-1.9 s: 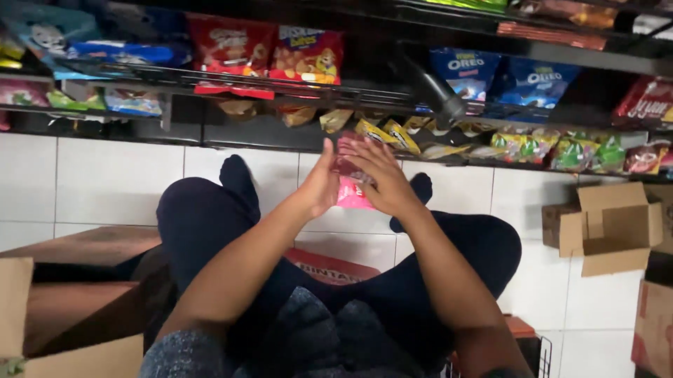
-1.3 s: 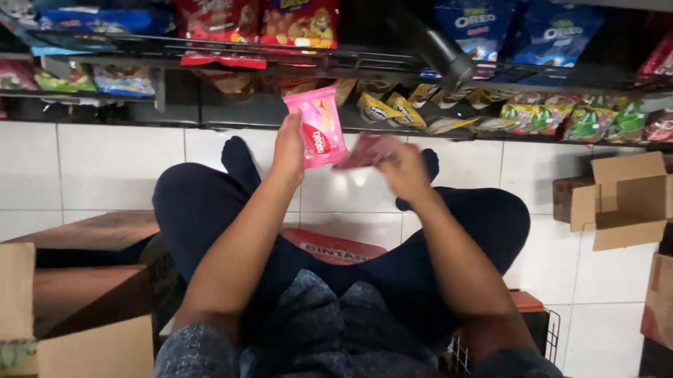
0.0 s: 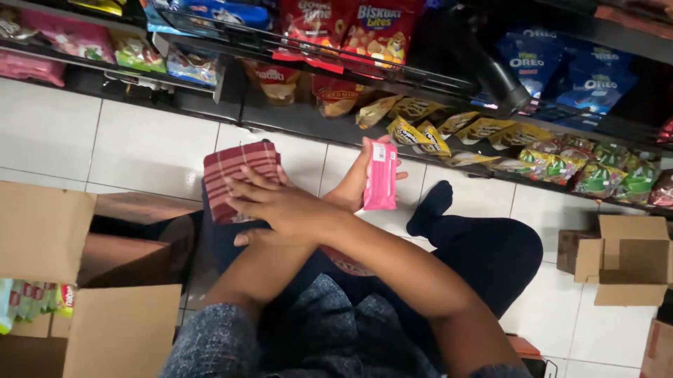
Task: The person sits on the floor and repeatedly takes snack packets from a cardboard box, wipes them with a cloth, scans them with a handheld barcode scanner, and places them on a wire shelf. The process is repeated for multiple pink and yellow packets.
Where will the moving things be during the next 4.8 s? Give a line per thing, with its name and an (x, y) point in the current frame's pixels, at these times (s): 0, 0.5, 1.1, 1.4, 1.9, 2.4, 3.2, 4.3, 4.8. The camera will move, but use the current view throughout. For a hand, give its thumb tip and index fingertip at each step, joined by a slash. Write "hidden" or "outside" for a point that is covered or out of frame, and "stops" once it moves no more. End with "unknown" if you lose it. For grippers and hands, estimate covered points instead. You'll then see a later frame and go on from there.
pink Nabati wafer packet: (381, 175) (378, 167) (379, 163) (379, 170) (385, 170) (385, 172) (387, 158) (413, 180) hidden
black handheld barcode scanner: (486, 65) (486, 65) (467, 167) (434, 183) (436, 177) (437, 179) (510, 62) (499, 81) (499, 81)
left hand: (361, 139)/(387, 139) (357, 128)/(396, 136) (382, 146)/(381, 145) (389, 152)/(388, 129) (386, 167)/(398, 141) (389, 170)/(401, 141) (390, 160)/(382, 143) (412, 211)/(413, 156) unknown
right hand: (246, 243)/(229, 193) (476, 84)/(520, 46) (454, 181)/(483, 161) (445, 204)/(443, 179) (454, 204)/(452, 176) (457, 201)/(454, 172) (496, 90)/(528, 61) (426, 193)/(429, 169) unknown

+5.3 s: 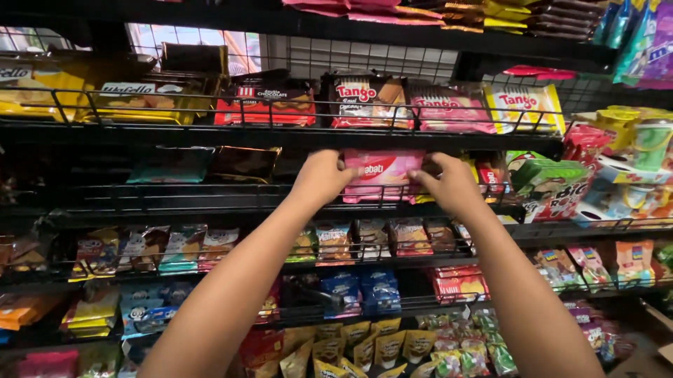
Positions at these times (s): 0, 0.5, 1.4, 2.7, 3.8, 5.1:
red plaid cloth: outside outside outside outside (278, 351) (323, 344)
left hand: (361, 174)/(342, 167) (356, 185)/(343, 157) (356, 174)/(339, 163) outside outside (311, 365)/(336, 366)
right hand: (413, 172)/(422, 164) (407, 179)/(416, 169) (398, 182)/(414, 176) outside/(277, 373) (323, 313)/(313, 322) outside/(342, 345)

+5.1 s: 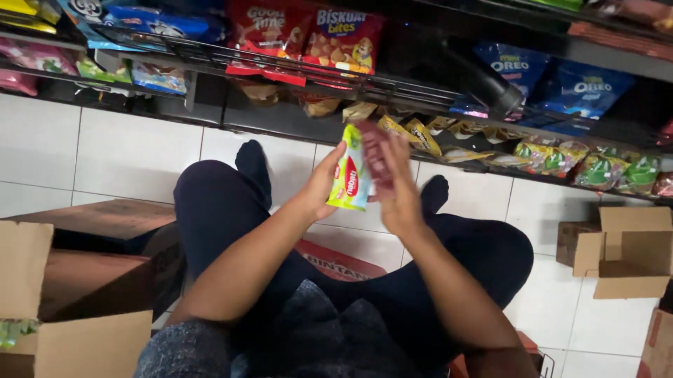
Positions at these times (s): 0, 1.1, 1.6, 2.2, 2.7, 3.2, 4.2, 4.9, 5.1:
red plaid cloth: (375, 158) (370, 153) (364, 182) (228, 209) (211, 204) stops
black handheld barcode scanner: (478, 76) (478, 76) (478, 76) (478, 76) (478, 76) (480, 202) (400, 176) stops
lime-yellow Nabati wafer packet: (350, 171) (367, 190) (355, 165) (390, 203) (376, 184) (360, 183) (355, 176) stops
left hand: (340, 143)/(370, 148) (353, 157)/(364, 144) (345, 154)/(353, 152) (390, 193)/(393, 190) (371, 160)/(375, 161) (361, 167)/(346, 140) (352, 170)/(358, 146) (349, 173)/(357, 146) (346, 175)/(357, 146)
right hand: (380, 179)/(391, 142) (389, 174)/(379, 143) (393, 190)/(367, 175) (270, 239)/(261, 219) (467, 78)/(502, 46) (456, 163)/(474, 158) (417, 194)/(409, 171) (420, 199)/(409, 178) (421, 198)/(410, 177)

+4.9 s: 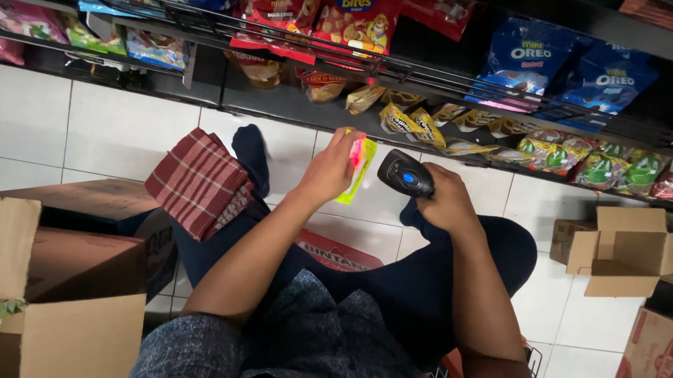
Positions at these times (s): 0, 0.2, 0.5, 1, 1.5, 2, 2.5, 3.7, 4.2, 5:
black handheld barcode scanner: (408, 175) (408, 176) (410, 177) (411, 165) (406, 167) (478, 65) (487, 42) stops
lime-yellow Nabati wafer packet: (357, 168) (358, 168) (358, 168) (356, 163) (359, 162) (363, 164) (363, 166) (363, 181) (362, 183) (359, 188)
left hand: (350, 164)/(361, 136) (347, 166)/(361, 136) (349, 165)/(361, 135) (353, 157)/(352, 124) (361, 157)/(351, 137) (366, 159)/(355, 140) (365, 160)/(355, 140) (368, 162)/(360, 143) (367, 163)/(360, 145) (367, 166)/(365, 145)
right hand: (422, 197)/(413, 175) (424, 196)/(415, 174) (425, 197)/(416, 174) (414, 191)/(417, 162) (416, 187)/(431, 159) (480, 77)/(515, 40) (476, 105)/(493, 82) (393, 173)/(397, 136) stops

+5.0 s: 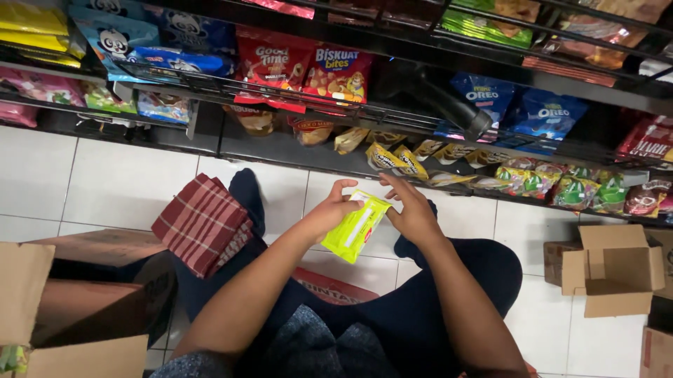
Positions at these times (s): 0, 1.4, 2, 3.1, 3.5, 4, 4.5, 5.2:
lime-yellow Nabati wafer packet: (355, 226) (346, 208) (348, 218) (589, 21) hidden outside outside outside
left hand: (361, 204)/(357, 184) (349, 186)/(372, 197) (354, 190)/(378, 211) (395, 79)/outside unknown
right hand: (388, 212)/(382, 173) (379, 208)/(380, 175) (372, 216)/(374, 195) outside unknown

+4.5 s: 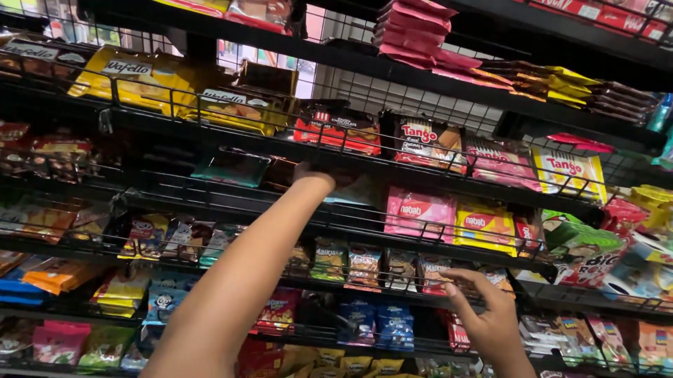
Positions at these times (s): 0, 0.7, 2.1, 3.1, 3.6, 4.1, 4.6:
red plaid cloth: outside outside outside (225, 377) (220, 373) outside outside
left hand: (357, 168)/(343, 164) (317, 179)/(315, 166) (251, 168)/(241, 153) outside outside outside outside
right hand: (449, 289)/(448, 274) (450, 289)/(447, 277) (437, 305)/(432, 296) outside outside outside/(220, 372) outside

